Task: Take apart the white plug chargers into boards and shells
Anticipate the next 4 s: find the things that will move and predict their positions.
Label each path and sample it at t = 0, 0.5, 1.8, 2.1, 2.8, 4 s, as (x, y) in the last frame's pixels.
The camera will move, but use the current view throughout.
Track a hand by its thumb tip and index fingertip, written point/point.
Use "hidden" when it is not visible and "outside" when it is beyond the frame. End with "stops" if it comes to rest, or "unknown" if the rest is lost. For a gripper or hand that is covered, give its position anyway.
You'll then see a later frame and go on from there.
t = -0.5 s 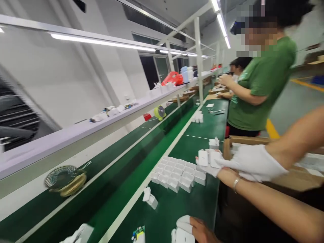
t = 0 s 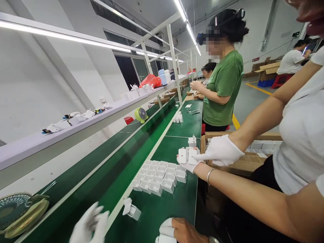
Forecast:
white charger with port slot: (166, 240) hidden hidden hidden outside (167, 193)
right hand: (174, 223)/(169, 210) (195, 162)/(190, 163) (193, 158)/(193, 152) (198, 160)/(197, 150) outside/(154, 235) outside

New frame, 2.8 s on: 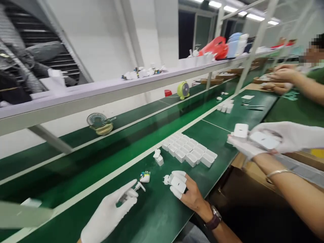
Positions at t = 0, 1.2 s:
white charger with port slot: (177, 184) (202, 156)
circuit board with white plug cap: (145, 177) (136, 187)
left hand: (136, 197)/(139, 182) (111, 206)/(119, 194)
right hand: (174, 189)/(173, 175) (136, 206)/(131, 201)

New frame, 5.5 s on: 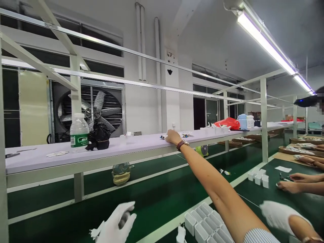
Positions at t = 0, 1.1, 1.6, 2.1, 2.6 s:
circuit board with white pad and plug cap: (164, 137) (206, 155) (210, 156) (207, 158) (199, 154)
right hand: (163, 133)/(165, 132) (216, 164)/(211, 155) (217, 160)/(214, 154) (266, 183)/(253, 172) (231, 183)/(227, 169)

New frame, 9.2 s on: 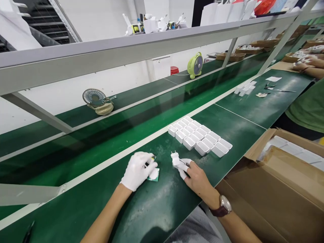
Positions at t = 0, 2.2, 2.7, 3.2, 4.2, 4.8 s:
white charger with loose plug cap: (178, 162) hidden hidden (46, 174) (46, 174) hidden
circuit board with white pad and plug cap: (153, 173) (156, 172) (156, 172) (155, 177) (152, 184) (157, 186)
right hand: (183, 169)/(176, 164) (174, 175)/(171, 170) (175, 176)/(172, 169) (160, 207)/(161, 183) (160, 182)/(159, 174) (159, 193)/(153, 174)

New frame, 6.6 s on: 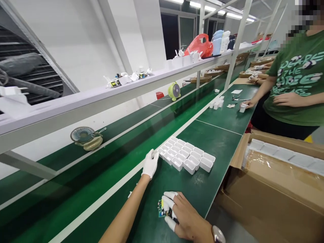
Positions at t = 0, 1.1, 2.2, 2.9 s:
circuit board with white pad and plug cap: (164, 208) (164, 209) (160, 216) (149, 232)
empty white charger shell: hidden (137, 225) (133, 231) (148, 235)
right hand: (171, 217)/(163, 198) (171, 216)/(162, 199) (169, 221)/(161, 203) (161, 238)/(151, 217)

